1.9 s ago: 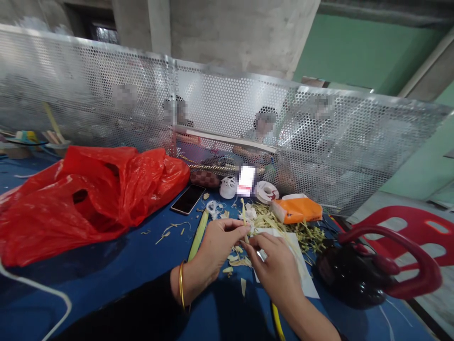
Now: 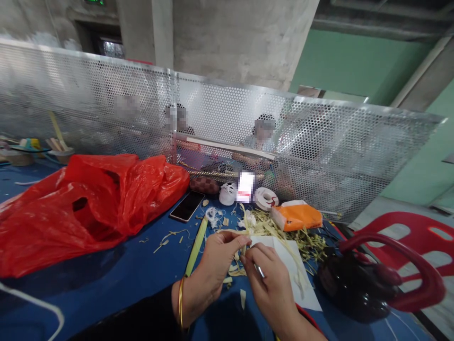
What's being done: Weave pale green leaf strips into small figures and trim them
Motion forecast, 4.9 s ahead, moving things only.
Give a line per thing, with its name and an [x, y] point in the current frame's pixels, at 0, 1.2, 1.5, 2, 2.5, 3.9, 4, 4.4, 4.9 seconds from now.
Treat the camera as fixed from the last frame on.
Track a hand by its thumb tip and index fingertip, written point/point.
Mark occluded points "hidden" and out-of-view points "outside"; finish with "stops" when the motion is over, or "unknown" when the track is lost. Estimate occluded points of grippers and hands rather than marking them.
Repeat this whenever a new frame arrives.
pale green woven leaf figure: [248, 242] [247, 241] [248, 240] [251, 247] [253, 249] [241, 239] [241, 238] [244, 237] [252, 249]
left hand: [252, 236]/[249, 240] [257, 241]/[253, 247] [254, 236]/[250, 245] [258, 240]/[259, 260] [261, 263]/[259, 272] [244, 229]/[248, 238] [250, 235]/[249, 241] [249, 233]/[253, 242] [261, 249]/[260, 263]
right hand: [248, 257]/[246, 270] [254, 247]/[252, 257] [256, 249]/[255, 260] [260, 235]/[261, 248] [260, 238]/[258, 239] [253, 239]/[251, 247] [251, 243]/[253, 257] [258, 236]/[257, 251] [254, 238]/[260, 252]

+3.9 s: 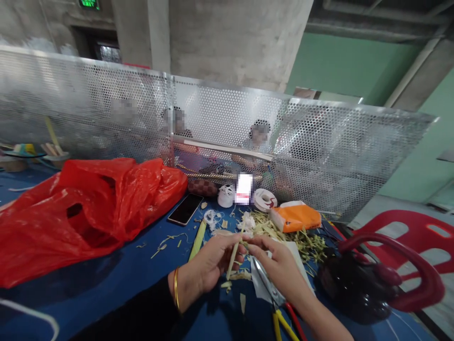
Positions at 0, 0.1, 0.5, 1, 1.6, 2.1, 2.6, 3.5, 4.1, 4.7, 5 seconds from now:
pale green woven leaf figure: [240, 242] [240, 240] [243, 240] [252, 252] [247, 257] [248, 261] [249, 246] [245, 235] [244, 233] [249, 249] [250, 252]
left hand: [243, 232]/[247, 240] [249, 238]/[248, 244] [248, 236]/[252, 244] [260, 252]/[260, 266] [260, 274]/[253, 285] [261, 278]/[252, 288] [251, 236]/[260, 252] [253, 238]/[252, 228] [250, 238]/[251, 228] [257, 257]/[257, 257] [256, 266]/[257, 269]
right hand: [252, 241]/[251, 249] [250, 246]/[252, 260] [257, 238]/[256, 253] [253, 240]/[259, 255] [247, 257]/[244, 260] [248, 254]/[248, 264] [265, 233]/[262, 241] [246, 251]/[248, 263] [256, 250]/[261, 268] [257, 246]/[254, 245] [254, 248]/[253, 250]

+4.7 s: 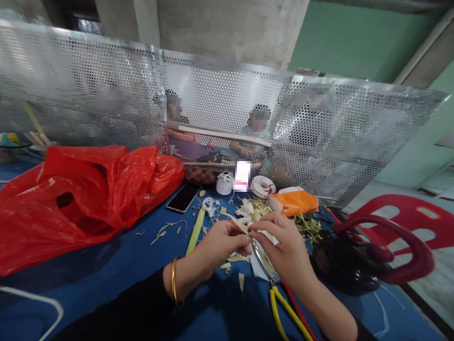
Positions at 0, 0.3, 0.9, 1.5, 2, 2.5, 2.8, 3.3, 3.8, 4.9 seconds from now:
pale green woven leaf figure: [247, 233] [247, 236] [250, 240] [250, 244] [249, 231] [249, 235] [241, 225] [248, 228] [256, 229] [248, 227]
left hand: [254, 240]/[254, 240] [254, 249]/[255, 252] [251, 250]/[251, 256] [251, 255]/[249, 264] [252, 229]/[250, 243] [259, 242]/[255, 251] [246, 217]/[247, 225] [251, 226]/[250, 236] [223, 203]/[229, 213] [247, 217]/[246, 231]
right hand: [254, 230]/[251, 229] [252, 232]/[250, 234] [247, 238]/[251, 242] [247, 239]/[257, 247] [259, 220]/[256, 224] [258, 220]/[256, 217] [263, 220]/[260, 225] [256, 221]/[255, 229] [261, 218]/[262, 229] [261, 227]/[261, 236]

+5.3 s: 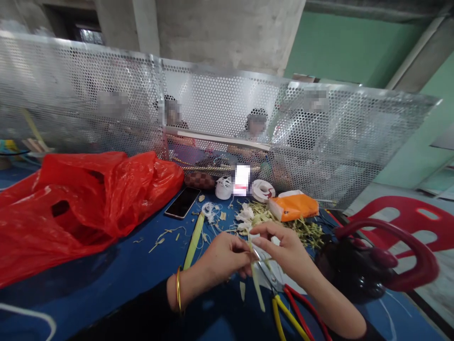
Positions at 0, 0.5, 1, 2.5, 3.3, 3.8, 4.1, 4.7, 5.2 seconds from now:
pale green woven leaf figure: [251, 250] [245, 240] [244, 235] [251, 233] [246, 228] [250, 234] stops
left hand: [258, 259]/[257, 267] [251, 236]/[254, 241] [252, 230]/[252, 231] [253, 234]/[254, 237] [242, 225]/[241, 224] [251, 240]/[256, 240] [252, 243]/[260, 240] [257, 240]/[257, 239] [261, 241]/[259, 238]
right hand: [254, 238]/[252, 238] [256, 238]/[250, 241] [255, 241]/[244, 238] [253, 234]/[254, 245] [248, 239]/[253, 235] [258, 234]/[252, 236] [255, 233]/[256, 241] [252, 233]/[257, 246] [251, 232]/[256, 246]

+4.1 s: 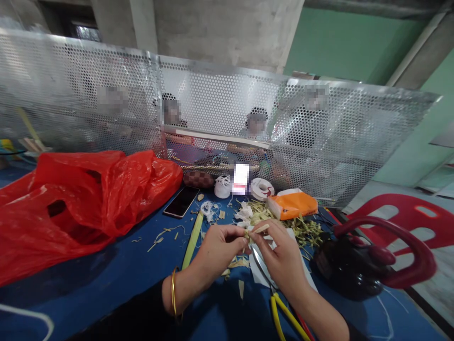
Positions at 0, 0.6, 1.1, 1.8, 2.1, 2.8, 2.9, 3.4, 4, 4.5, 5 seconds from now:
pale green woven leaf figure: [250, 234] [249, 235] [247, 235] [245, 229] [242, 231] [245, 240] [245, 240] [247, 242] [246, 227] [244, 225] [247, 234]
left hand: [250, 242]/[258, 239] [255, 239]/[255, 238] [259, 240]/[257, 237] [243, 229]/[240, 224] [243, 229]/[240, 224] [252, 239]/[250, 236] [251, 239]/[250, 236] [250, 244]/[254, 241] [245, 229]/[245, 228] [240, 222]/[239, 220] [251, 233]/[250, 234]
right hand: [254, 232]/[254, 240] [250, 232]/[256, 245] [249, 231]/[254, 245] [255, 231]/[257, 227] [253, 245]/[242, 242] [257, 237]/[247, 236] [256, 239]/[246, 236] [254, 236]/[251, 239] [265, 227]/[258, 222] [258, 236]/[249, 234] [254, 237]/[251, 240]

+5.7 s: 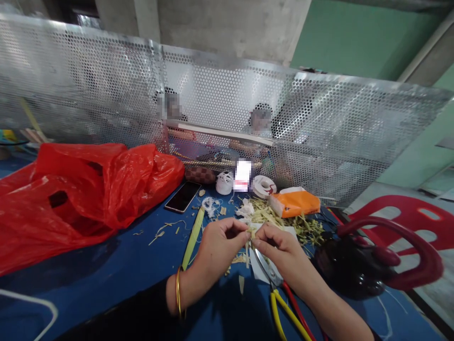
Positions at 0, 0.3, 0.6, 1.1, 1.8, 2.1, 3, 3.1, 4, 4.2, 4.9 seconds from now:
pale green woven leaf figure: [251, 234] [252, 235] [253, 234] [253, 235] [257, 245] [258, 247] [257, 254] [257, 254] [252, 233] [248, 229] [247, 227]
left hand: [250, 235]/[250, 233] [248, 236]/[251, 234] [247, 237]/[252, 236] [248, 237]/[254, 236] [257, 247]/[259, 248] [264, 249]/[261, 248] [266, 261]/[261, 267] [266, 261]/[261, 268] [255, 225]/[249, 233] stops
right hand: [253, 236]/[262, 252] [253, 236]/[263, 250] [253, 238]/[267, 252] [254, 234]/[265, 248] [260, 228]/[262, 235] [265, 222]/[266, 231] [259, 229]/[259, 234] [259, 230]/[259, 235] [264, 239]/[255, 228] [251, 248]/[245, 243] [254, 254]/[247, 258]

